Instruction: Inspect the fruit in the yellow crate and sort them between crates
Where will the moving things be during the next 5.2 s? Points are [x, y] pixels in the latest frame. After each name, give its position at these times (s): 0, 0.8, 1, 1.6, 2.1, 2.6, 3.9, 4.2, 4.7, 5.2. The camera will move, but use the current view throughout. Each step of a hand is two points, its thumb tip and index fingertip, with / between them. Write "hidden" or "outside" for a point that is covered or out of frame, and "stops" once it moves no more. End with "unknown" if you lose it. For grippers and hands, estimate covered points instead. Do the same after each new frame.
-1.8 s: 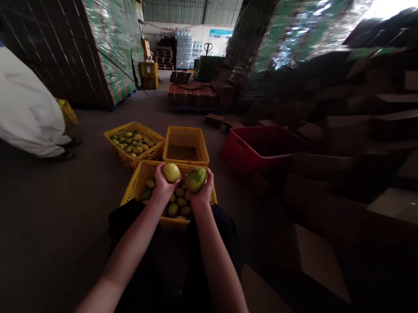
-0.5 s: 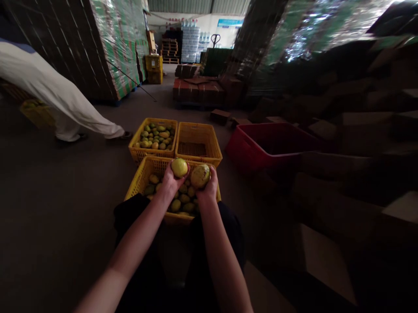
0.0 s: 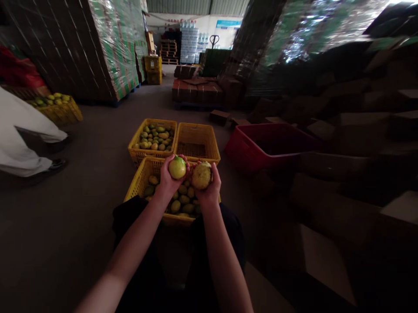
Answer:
small smooth yellow-green fruit: [177, 168] [180, 171] [180, 172] [179, 173] [175, 164] [166, 169] [156, 141] hidden hidden hidden
blemished yellow-green fruit: [202, 176] [202, 177] [202, 179] [203, 178] [210, 172] [203, 179] [223, 184] [220, 187] [195, 197] [201, 151]
left hand: [174, 155]/[178, 155] [179, 157]/[182, 159] [178, 157]/[181, 162] [178, 157]/[182, 161] [167, 161]/[176, 156] [160, 152]/[173, 154] [149, 135]/[154, 140] [162, 184]/[161, 190] [155, 204]/[154, 209] [155, 204]/[153, 209]
right hand: [211, 163]/[202, 163] [211, 165]/[204, 165] [212, 169]/[205, 167] [215, 169]/[205, 168] [216, 171]/[207, 164] [210, 169]/[202, 165] [230, 173]/[224, 170] [224, 175]/[221, 172] [195, 183]/[195, 184] [187, 196]/[189, 201]

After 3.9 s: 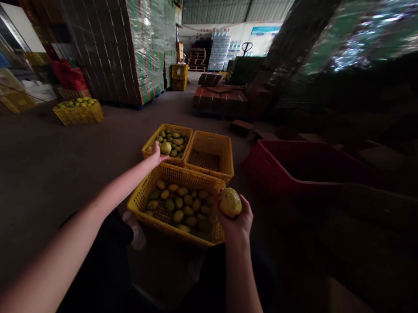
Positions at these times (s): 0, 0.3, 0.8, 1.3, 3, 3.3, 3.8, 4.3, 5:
blemished yellow-green fruit: [230, 203] [226, 205] [198, 210] [212, 163] stops
large ridged green fruit: hidden hidden hidden hidden [177, 202] [175, 176] [173, 186] [168, 185] [174, 196]
bumpy pale yellow fruit: hidden hidden hidden hidden [179, 214] [189, 194] [199, 201] [193, 202] [190, 200]
left hand: [159, 142]/[164, 146] [165, 191]/[164, 196] [157, 208]/[155, 213] [156, 209]/[154, 213] [174, 208]/[179, 197] [179, 171]/[175, 173] [169, 171]/[184, 179] [165, 168]/[174, 176] [175, 181]/[181, 189]
right hand: [236, 195]/[229, 189] [230, 194]/[226, 191] [198, 197]/[198, 198] [188, 208]/[189, 214] [178, 202]/[181, 205] [184, 195]/[191, 192] [204, 189]/[194, 187] [200, 188]/[189, 187] [200, 191]/[189, 191]

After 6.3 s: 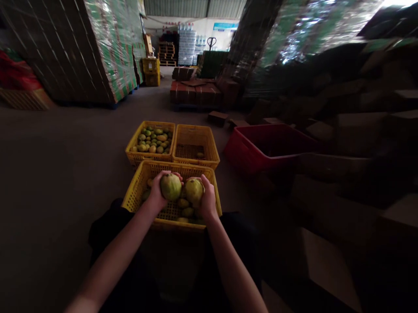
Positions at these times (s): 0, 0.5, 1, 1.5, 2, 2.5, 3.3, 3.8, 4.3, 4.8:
large ridged green fruit: [170, 186] [175, 185] [174, 190] [193, 176] [186, 187] [189, 189] [191, 175] [194, 177] [199, 179] [194, 179]
bumpy pale yellow fruit: [194, 190] [196, 175] [172, 171] [173, 172] [169, 182] [172, 185] [164, 172] [171, 175] [165, 170] [168, 173]
left hand: [170, 170]/[176, 175] [170, 171]/[181, 168] [166, 162]/[175, 168] [164, 161]/[172, 162] [166, 166]/[173, 170] [171, 169]/[175, 176] [158, 166]/[169, 164] [165, 171]/[177, 169] [157, 162]/[169, 164] [161, 167]/[170, 160]
right hand: [201, 175]/[192, 182] [197, 173]/[198, 162] [163, 196]/[173, 175] [187, 176]/[194, 163] [195, 175]/[184, 177] [198, 179]/[187, 181] [200, 170]/[189, 170] [203, 168]/[187, 172] [205, 169]/[199, 170] [201, 171]/[195, 171]

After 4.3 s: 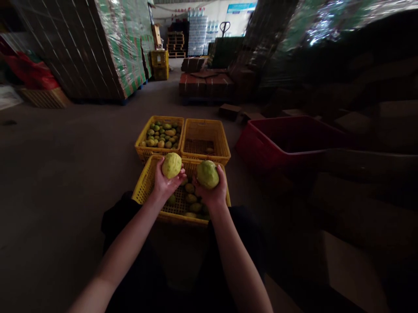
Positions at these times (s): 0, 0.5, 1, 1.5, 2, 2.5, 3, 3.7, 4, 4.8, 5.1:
large ridged green fruit: [207, 175] [202, 174] [177, 182] [198, 180] [202, 177] [199, 183] [194, 184] [200, 178] stops
bumpy pale yellow fruit: [172, 165] [175, 168] [165, 165] [164, 165] [169, 164] [179, 181] [174, 178] [168, 172] [171, 172] stops
left hand: [164, 157]/[176, 158] [168, 162]/[178, 155] [153, 161]/[162, 156] [155, 159]/[167, 154] [165, 159]/[169, 151] [175, 166]/[179, 167] [166, 163]/[171, 163] [160, 162]/[170, 162] [163, 163]/[170, 163] [169, 165]/[178, 162] [168, 165]/[175, 162]
right hand: [214, 164]/[208, 165] [210, 166]/[203, 167] [173, 182]/[181, 173] [205, 171]/[199, 171] [208, 169]/[204, 168] [208, 173]/[202, 173] [200, 171]/[196, 173] [206, 169]/[199, 169] [208, 169]/[200, 168] [204, 170]/[198, 169] [204, 169]/[200, 169]

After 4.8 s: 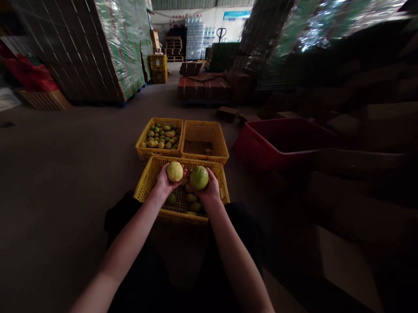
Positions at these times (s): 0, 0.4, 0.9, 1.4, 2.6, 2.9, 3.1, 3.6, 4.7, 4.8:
large ridged green fruit: [199, 177] [198, 178] [204, 182] [209, 186] [205, 184] [204, 184] [204, 183] [206, 180] [210, 174] [210, 174]
bumpy pale yellow fruit: [174, 171] [173, 173] [170, 177] [165, 175] [170, 174] [173, 177] [174, 177] [178, 175] [165, 176] [165, 177]
left hand: [170, 164]/[179, 161] [170, 164]/[177, 162] [168, 167]/[171, 166] [161, 169]/[164, 165] [168, 167]/[173, 163] [171, 168]/[177, 165] [172, 169]/[178, 165] [174, 169]/[180, 163] [159, 170]/[164, 166] [159, 169]/[163, 166]

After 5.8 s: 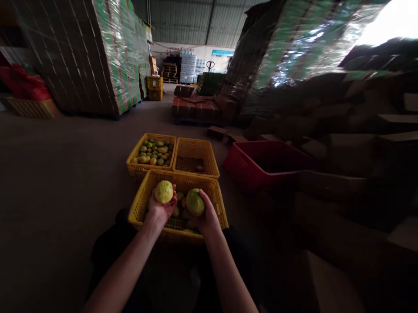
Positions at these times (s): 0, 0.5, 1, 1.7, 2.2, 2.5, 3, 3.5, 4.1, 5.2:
large ridged green fruit: [195, 202] [195, 199] [199, 203] [197, 193] [196, 197] [193, 199] [192, 193] [194, 189] [195, 193] [196, 206]
bumpy pale yellow fruit: [164, 192] [169, 191] [179, 201] [179, 190] [179, 194] [175, 195] [167, 186] [170, 186] [166, 185] [169, 196]
left hand: [161, 189]/[168, 183] [160, 178]/[169, 179] [174, 186]/[182, 189] [175, 175]/[180, 179] [180, 179]/[184, 183] [175, 179]/[179, 183] [162, 177]/[168, 177] [164, 177]/[171, 172] [159, 175]/[167, 173] [165, 177]/[172, 184]
right hand: [197, 190]/[194, 193] [199, 190]/[197, 189] [213, 193]/[199, 193] [208, 183]/[199, 184] [203, 185]/[196, 187] [201, 185]/[194, 188] [196, 186]/[195, 186] [202, 183]/[198, 182] [205, 183]/[199, 184] [204, 189]/[193, 191]

